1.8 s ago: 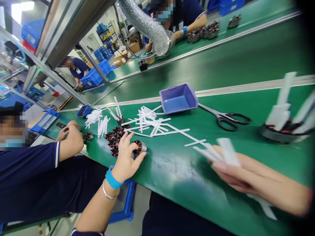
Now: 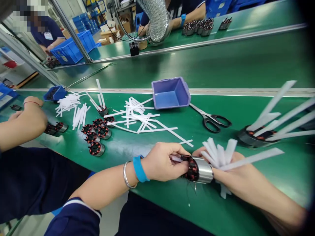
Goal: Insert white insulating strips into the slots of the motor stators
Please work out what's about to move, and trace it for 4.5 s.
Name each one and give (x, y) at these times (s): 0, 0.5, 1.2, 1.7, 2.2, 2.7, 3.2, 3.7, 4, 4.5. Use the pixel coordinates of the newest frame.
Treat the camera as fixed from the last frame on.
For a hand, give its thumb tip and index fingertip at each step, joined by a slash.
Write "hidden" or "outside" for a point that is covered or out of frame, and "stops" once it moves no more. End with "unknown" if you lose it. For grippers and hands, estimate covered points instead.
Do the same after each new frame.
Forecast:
motor stator with copper windings: (198, 170) (202, 172) (187, 154) (200, 162) (199, 165) (195, 165) (199, 169) (185, 157) (188, 158) (186, 156)
bunch of white insulating strips: (221, 157) (236, 161) (245, 154) (241, 165) (229, 159) (219, 155) (226, 158) (247, 153) (243, 158) (240, 151)
left hand: (189, 168)/(193, 162) (192, 171)/(194, 162) (190, 160)/(190, 148) (201, 166)/(202, 150) (195, 166)/(196, 152) (186, 163)/(200, 154) (189, 168)/(196, 159) (186, 161)/(190, 148) (195, 159)/(188, 153) (201, 155)/(192, 149)
right hand: (197, 163)/(193, 161) (203, 162)/(208, 169) (220, 157)/(234, 171) (211, 162)/(222, 176) (204, 164)/(202, 161) (198, 163)/(202, 164) (200, 163)/(200, 166) (229, 157)/(222, 163) (217, 159)/(204, 158) (210, 156)/(209, 161)

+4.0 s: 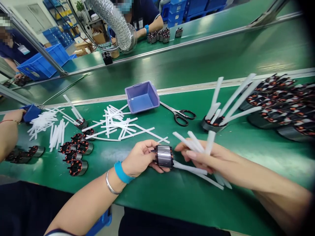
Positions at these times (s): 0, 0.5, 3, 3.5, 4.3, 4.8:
motor stator with copper windings: (164, 157) (162, 155) (174, 157) (173, 160) (162, 159) (169, 161)
left hand: (167, 157)/(163, 152) (170, 153)/(166, 148) (169, 157)/(164, 151) (168, 157)/(165, 154) (167, 162)/(167, 152) (166, 169)/(174, 149)
right hand: (183, 154)/(176, 153) (176, 152)/(179, 156) unknown

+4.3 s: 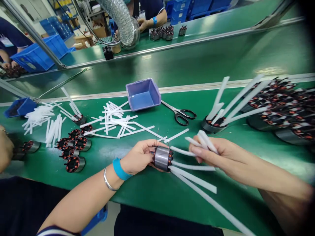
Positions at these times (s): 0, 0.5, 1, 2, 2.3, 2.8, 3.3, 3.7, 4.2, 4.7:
motor stator with copper windings: (162, 158) (169, 160) (175, 163) (164, 160) (163, 158) (171, 155) (176, 161) (178, 162) (182, 165) (164, 157)
bunch of white insulating strips: (206, 144) (203, 145) (189, 148) (197, 145) (196, 147) (188, 144) (181, 146) (185, 151) (189, 152) (224, 138)
left hand: (168, 160)/(167, 151) (166, 168)/(175, 148) (167, 162)/(173, 154) (169, 158)/(162, 131) (169, 159)/(172, 148) (169, 162)/(172, 142) (167, 161)/(175, 151) (165, 161)/(173, 156) (168, 165)/(175, 160) (169, 161)/(165, 153)
right hand: (190, 147)/(204, 162) (181, 158)/(190, 161) (172, 163)/(178, 162) (188, 150)/(201, 161) (183, 159)/(191, 159) (178, 159)/(178, 155) (172, 169)/(174, 155) (176, 171)/(174, 157) (175, 169)/(187, 169) (197, 133)/(188, 134)

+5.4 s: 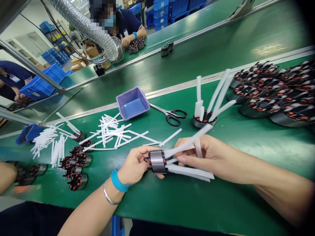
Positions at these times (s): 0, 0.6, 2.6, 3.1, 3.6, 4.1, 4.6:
motor stator with copper windings: (157, 161) (174, 164) (198, 130) stops
motor stator with copper windings: (78, 182) (78, 182) (78, 182) (78, 182) (119, 187) (123, 184) (123, 184)
bunch of white insulating strips: (198, 148) (179, 152) (242, 125) (182, 143) (148, 153) (126, 159) hidden
left hand: (162, 167)/(163, 152) (166, 167)/(166, 152) (147, 152)/(144, 139) (86, 194)/(73, 186) (124, 197)/(121, 190) (127, 205)/(103, 170) (130, 212)/(112, 168)
right hand: (177, 157)/(179, 163) (167, 164)/(176, 164) (198, 143)/(203, 126) unknown

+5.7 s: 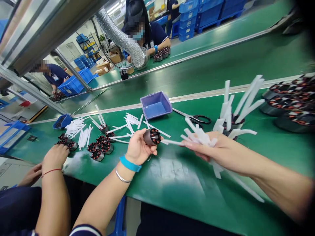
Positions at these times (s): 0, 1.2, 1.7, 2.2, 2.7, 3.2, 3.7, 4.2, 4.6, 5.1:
motor stator with copper windings: (152, 137) (179, 159) (177, 160) (173, 162) (174, 159) (181, 158) (181, 163) (182, 167) (169, 158) (163, 148)
bunch of white insulating strips: (203, 139) (194, 148) (199, 146) (218, 140) (217, 150) (201, 149) (198, 150) (204, 161) (211, 141) (223, 144)
left hand: (147, 129)/(156, 134) (173, 159)/(176, 153) (173, 160)/(173, 153) (178, 161)/(176, 155) (173, 154)/(179, 152) (177, 163)/(178, 149) (175, 164)/(180, 158) (178, 168)/(174, 162) (175, 161)/(171, 154) (169, 148)/(163, 143)
right hand: (182, 143)/(203, 156) (177, 158)/(180, 156) (180, 148)/(184, 156) (196, 144)/(197, 153) (196, 166)/(207, 168) (183, 155)/(185, 156) (179, 159)/(182, 157) (184, 160)/(196, 171) (191, 140)/(189, 148) (202, 157)/(210, 154)

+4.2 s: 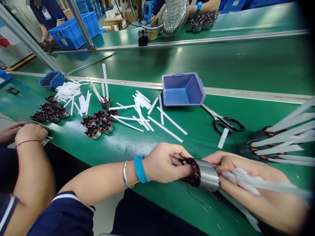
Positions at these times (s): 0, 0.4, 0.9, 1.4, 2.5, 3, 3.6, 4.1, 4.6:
motor stator with copper windings: (203, 174) (192, 162) (183, 146) (190, 153) (199, 174) (191, 161) (193, 165) (187, 153) (200, 169)
bunch of white insulating strips: (244, 180) (270, 159) (285, 167) (304, 160) (230, 169) (256, 153) (229, 177) (257, 176) hidden
left hand: (196, 173)/(192, 165) (208, 172)/(192, 156) (194, 149)/(182, 139) (208, 159)/(194, 143) (189, 170)/(193, 165) (195, 170)/(193, 155) (189, 170)/(199, 155) (189, 157)/(193, 147) (201, 168)/(201, 158)
right hand: (209, 168)/(222, 185) (237, 149)/(218, 155) (242, 174)/(248, 171) (257, 167)/(263, 170) (200, 169)/(200, 170) (228, 153)/(215, 164) (208, 171)/(212, 187) (228, 172)/(242, 187) unknown

